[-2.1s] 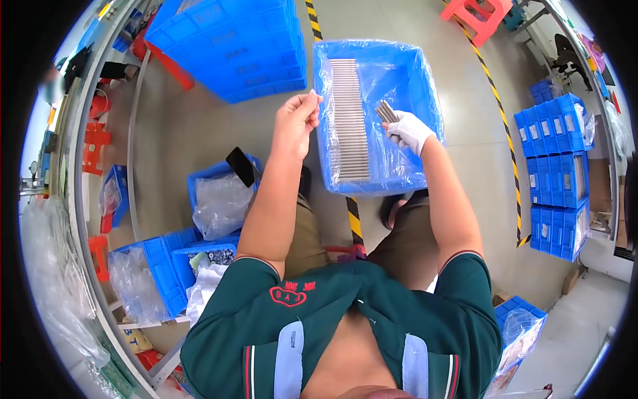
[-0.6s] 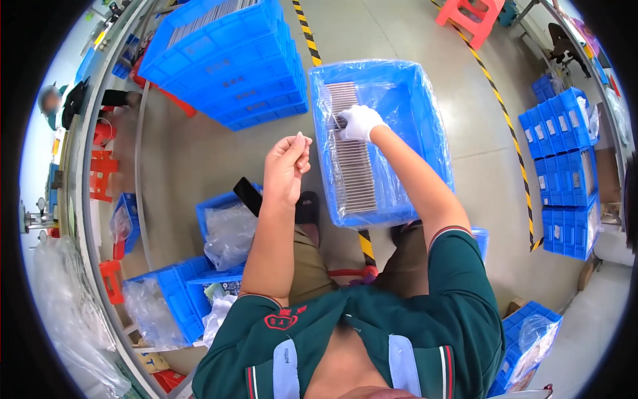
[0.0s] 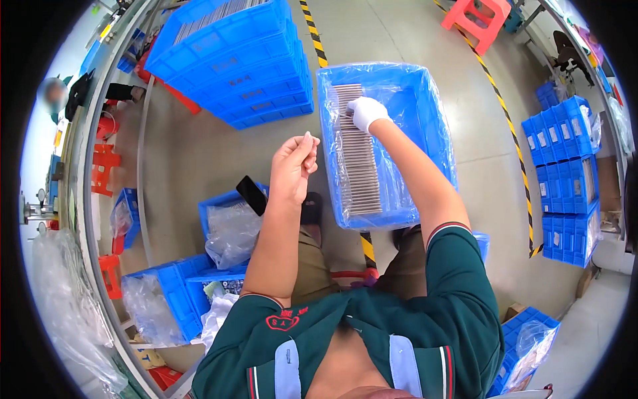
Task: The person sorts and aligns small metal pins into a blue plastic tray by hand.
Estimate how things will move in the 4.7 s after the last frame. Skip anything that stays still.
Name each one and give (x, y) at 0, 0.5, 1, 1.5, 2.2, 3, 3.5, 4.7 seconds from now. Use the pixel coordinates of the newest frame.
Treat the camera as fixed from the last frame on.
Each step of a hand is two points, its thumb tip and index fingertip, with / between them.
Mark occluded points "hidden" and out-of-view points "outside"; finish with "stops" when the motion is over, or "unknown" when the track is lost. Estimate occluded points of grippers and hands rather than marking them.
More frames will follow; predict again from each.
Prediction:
left hand: (307, 135)/(315, 142) (307, 135)/(316, 142) (311, 134)/(319, 142) (319, 128)/(327, 136) (319, 127)/(324, 134) (359, 178)/(352, 177) (347, 178)/(340, 177) (358, 184)/(352, 184)
right hand: (356, 115)/(350, 113) (361, 123)/(356, 114) (358, 117)/(355, 116) (391, 103)/(382, 103) (392, 109)/(384, 119) (470, 294)/(466, 296) (448, 287)/(447, 291) (448, 298)/(447, 298)

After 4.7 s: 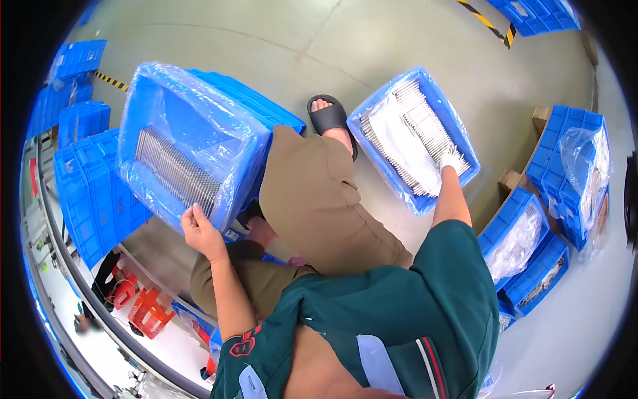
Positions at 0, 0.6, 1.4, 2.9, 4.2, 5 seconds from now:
bunch of metal pins: hidden (334, 54) (154, 193) (162, 205) (171, 202) (167, 199)
left hand: (198, 205)/(198, 206) (176, 206)/(182, 205) (138, 213)/(146, 211) (153, 221)/(155, 218) (166, 216)/(169, 215) (153, 214)/(159, 210)
right hand: (447, 156)/(448, 156) (330, 60)/(326, 69) (159, 202)/(160, 200) (165, 213)/(168, 203) (176, 210)/(180, 205) (169, 207)/(176, 198)

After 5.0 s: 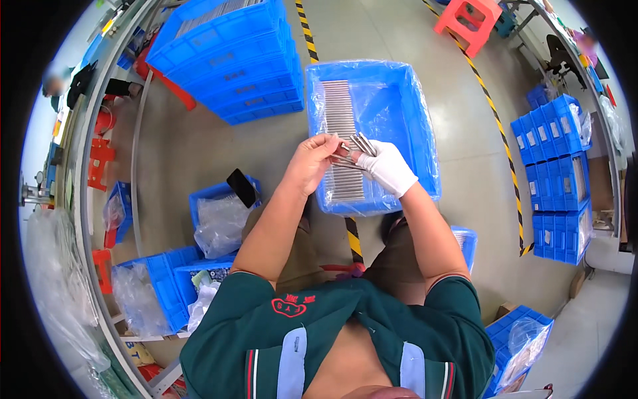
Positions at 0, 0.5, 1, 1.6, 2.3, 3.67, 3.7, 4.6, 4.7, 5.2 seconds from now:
bunch of metal pins: (359, 150) (362, 150) (353, 155) (351, 158) (354, 159) (338, 180) (338, 180) (367, 130) (369, 131) (362, 163)
left hand: (336, 140)/(343, 144) (346, 146)/(349, 146) (340, 145)/(341, 147) (334, 143)/(336, 142) (345, 152)/(347, 153) (333, 159)/(336, 156) (333, 160)/(337, 157) (339, 133)/(350, 134) (347, 130)/(359, 130) (356, 135)/(364, 138)
right hand: (353, 155)/(353, 155) (354, 155)/(355, 157) (347, 160)/(345, 164) (344, 160)/(342, 164) (345, 160)/(343, 170) (337, 178)/(337, 198) (337, 178)/(337, 199) (350, 137)/(350, 142) (353, 132)/(353, 133) (377, 113)/(371, 131)

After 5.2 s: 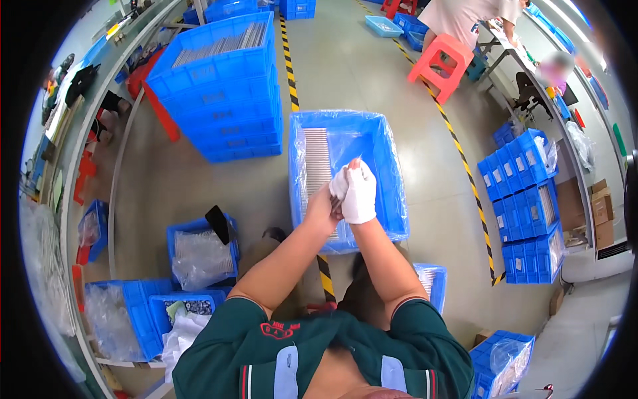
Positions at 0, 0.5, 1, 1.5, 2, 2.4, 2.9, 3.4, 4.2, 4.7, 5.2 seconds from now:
bunch of metal pins: (337, 205) (331, 214) (349, 185) (347, 183) (343, 184) (341, 183) (338, 188) (335, 190) (335, 199) (334, 198) (328, 201)
left hand: (332, 180)/(340, 183) (335, 180)/(332, 181) (308, 164)/(313, 171) (323, 176)/(325, 183) (323, 188)/(323, 191) (322, 185)/(324, 187) (318, 182)/(319, 187) (317, 181)/(318, 182) (319, 184)/(320, 186) (312, 183)/(313, 184) (319, 191)/(318, 193)
right hand: (353, 160)/(347, 176) (325, 210)/(317, 219) (345, 186)/(339, 196) (346, 185)/(348, 187) (342, 186)/(348, 186) (341, 184)/(345, 183) (338, 192)/(341, 190) (334, 194)/(341, 194) (336, 193)/(331, 202) (333, 195)/(330, 208) (326, 199)/(328, 208)

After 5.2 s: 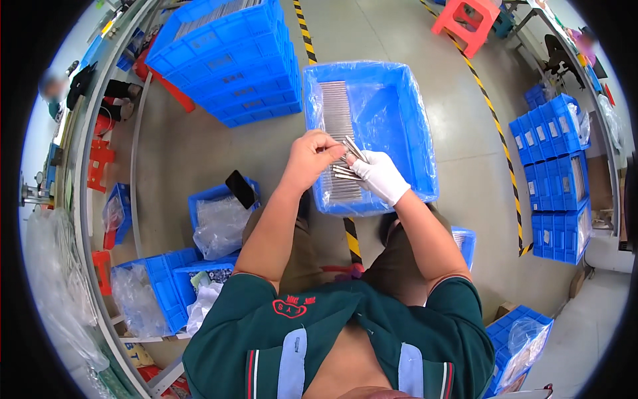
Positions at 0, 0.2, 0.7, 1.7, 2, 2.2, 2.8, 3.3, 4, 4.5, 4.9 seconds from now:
bunch of metal pins: (350, 160) (350, 161) (346, 169) (373, 135) (354, 113) (335, 109) (333, 111) hidden hidden hidden hidden
left hand: (340, 149)/(339, 151) (335, 143)/(334, 146) (338, 152)/(338, 152) (313, 126)/(318, 130) (307, 125)/(313, 130) (304, 126)/(310, 132) (298, 130)/(303, 136) (298, 131)/(303, 136) unknown
right hand: (348, 157)/(351, 167) (349, 158)/(347, 172) (345, 166)/(344, 180) (371, 144)/(372, 144) (360, 121)/(360, 121) (344, 113)/(341, 112) (333, 113)/(331, 107) (327, 104)/(323, 102) (360, 87)/(346, 96) (451, 119)/(444, 115) (471, 280)/(467, 281)

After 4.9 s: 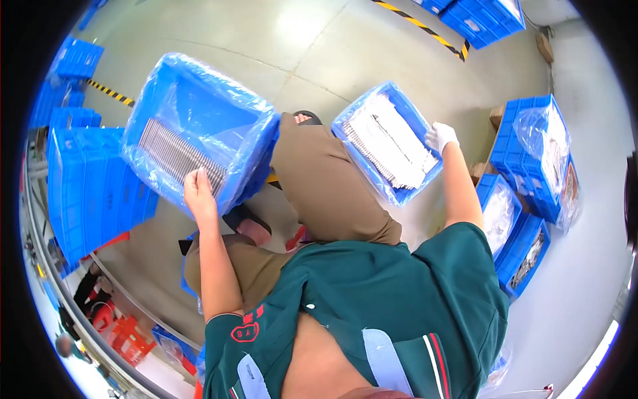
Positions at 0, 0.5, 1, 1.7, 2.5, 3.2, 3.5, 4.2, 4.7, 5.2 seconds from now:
bunch of metal pins: hidden hidden hidden hidden (401, 133) (170, 111) (168, 149) (175, 151) (179, 164) (176, 176)
left hand: (200, 170)/(205, 173) (190, 185)/(192, 188) (196, 189)/(198, 191) (190, 185)/(190, 187) (202, 169)/(203, 171) (143, 178)/(153, 174) (148, 175)/(156, 173) (163, 175)/(168, 176) (168, 175)/(171, 175) (162, 182)/(167, 184)
right hand: (432, 122)/(430, 126) (419, 154)/(426, 159) (424, 161)/(427, 161) (422, 154)/(424, 155) (403, 134)/(400, 140) (176, 115)/(176, 125) (172, 153)/(180, 155) (175, 159)/(182, 158) (183, 168)/(189, 157) (176, 179)/(181, 179)

